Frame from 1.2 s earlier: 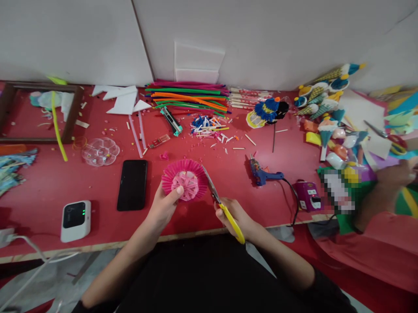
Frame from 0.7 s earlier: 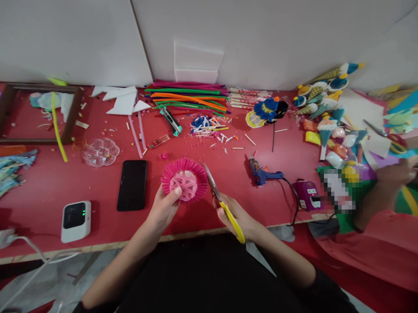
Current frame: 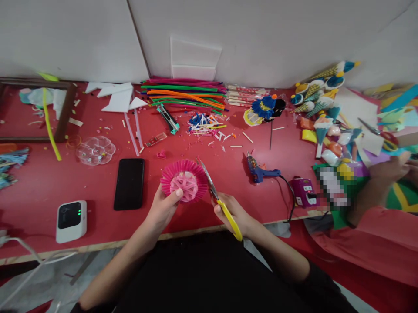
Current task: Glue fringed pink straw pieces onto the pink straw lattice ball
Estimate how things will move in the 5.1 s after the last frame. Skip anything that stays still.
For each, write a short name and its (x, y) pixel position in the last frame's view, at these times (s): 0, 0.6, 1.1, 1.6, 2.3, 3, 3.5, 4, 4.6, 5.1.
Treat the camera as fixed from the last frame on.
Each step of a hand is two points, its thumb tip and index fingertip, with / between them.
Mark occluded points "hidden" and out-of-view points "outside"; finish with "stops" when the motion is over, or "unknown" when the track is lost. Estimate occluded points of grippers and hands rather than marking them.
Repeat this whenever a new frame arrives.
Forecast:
left hand: (183, 188)/(179, 177) (182, 187)/(178, 176) (181, 185)/(176, 178) (179, 183)/(174, 178) (172, 184)/(166, 171) (171, 180)/(167, 169) (176, 182)/(171, 171) (178, 183)/(172, 172) stops
right hand: (212, 205)/(220, 211) (212, 206)/(221, 213) (213, 208)/(222, 214) (211, 209)/(222, 215) (207, 212)/(221, 215) (218, 207)/(219, 213) (217, 208)/(222, 214) stops

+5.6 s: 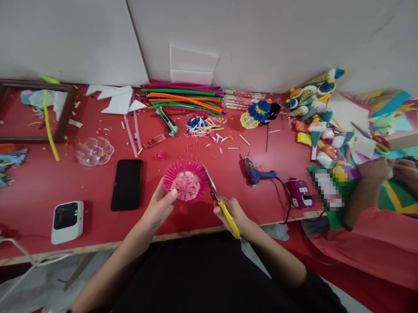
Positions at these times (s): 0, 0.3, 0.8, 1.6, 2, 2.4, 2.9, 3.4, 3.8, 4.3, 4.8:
left hand: (177, 188)/(176, 177) (177, 184)/(174, 181) (171, 182)/(172, 177) (174, 183)/(173, 176) (174, 181)/(172, 174) (172, 180)/(172, 172) (174, 181)/(172, 168) (178, 185)/(173, 172) (179, 183)/(175, 176) (174, 181)/(174, 176) (174, 181)/(172, 178)

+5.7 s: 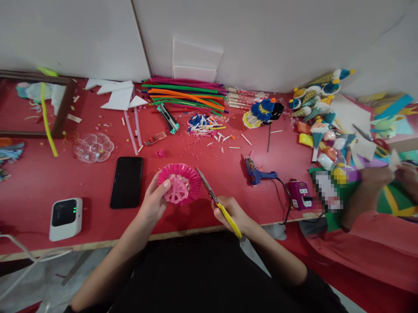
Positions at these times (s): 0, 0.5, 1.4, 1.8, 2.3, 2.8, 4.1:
left hand: (171, 179)/(166, 175) (173, 181)/(168, 176) (177, 187)/(174, 172) (174, 184)/(170, 172) (174, 186)/(170, 175) (173, 182)/(167, 174) (174, 180)/(168, 170)

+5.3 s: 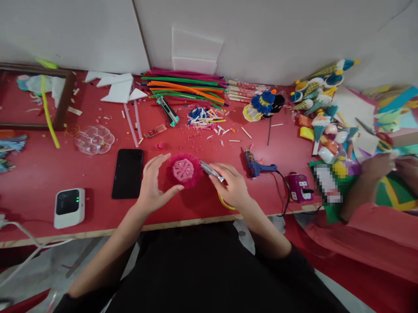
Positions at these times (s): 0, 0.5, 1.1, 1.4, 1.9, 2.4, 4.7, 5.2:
pink fringed lattice pavilion model: (184, 170) (183, 170) (184, 171) (183, 172) (183, 171) (184, 172) hidden (175, 164)
scissors with yellow and red handles: (220, 179) (213, 193) stops
left hand: (182, 187)/(170, 159) (185, 204)/(171, 150) (188, 200)/(182, 153) (189, 189)/(182, 154) (188, 185)/(184, 154) (187, 184)/(185, 157) unknown
right hand: (212, 178)/(207, 168) (177, 193)/(187, 149) (179, 191)/(185, 152) (202, 170)/(195, 155) (197, 175)/(189, 167) (198, 174)/(190, 161) (176, 138)/(177, 149) (193, 175)/(189, 158)

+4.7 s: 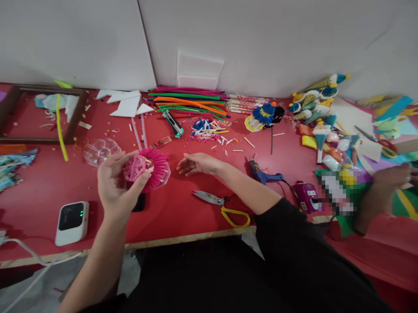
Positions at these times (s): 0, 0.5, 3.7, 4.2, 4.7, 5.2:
pink fringed lattice pavilion model: hidden (183, 174) (193, 177) (191, 174) (191, 172) (189, 170)
right hand: (183, 148)/(183, 159) (201, 185)/(196, 167) (208, 184)/(208, 185) (209, 181)/(210, 183) (209, 181)/(209, 182) (213, 184)/(211, 182)

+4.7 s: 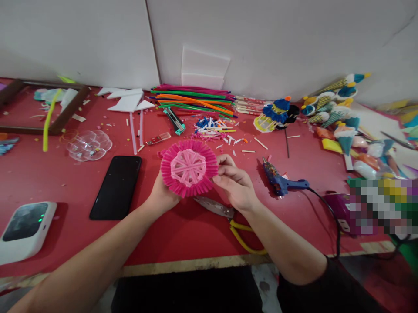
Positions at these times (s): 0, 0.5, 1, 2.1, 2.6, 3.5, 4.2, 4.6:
pink fringed lattice pavilion model: (189, 168) (186, 164) (206, 184) (207, 181) (184, 156) (192, 160) (198, 163) (197, 162)
blue hot glue gun: (277, 181) (277, 181) (277, 181) (277, 181) (277, 181) (239, 186) stops
left hand: (192, 167)/(191, 167) (202, 183)/(201, 169) (204, 196)/(216, 191) (210, 201)/(212, 187) (184, 164)/(186, 172) (196, 169)/(194, 174) (201, 173)/(195, 179) (200, 172)/(196, 177)
right hand: (212, 178)/(212, 182) (218, 182)/(215, 179) (221, 189)/(220, 170) (223, 189)/(222, 171) (296, 196)/(292, 177) (231, 186)/(229, 183) (236, 185)/(234, 184) (238, 184)/(239, 186)

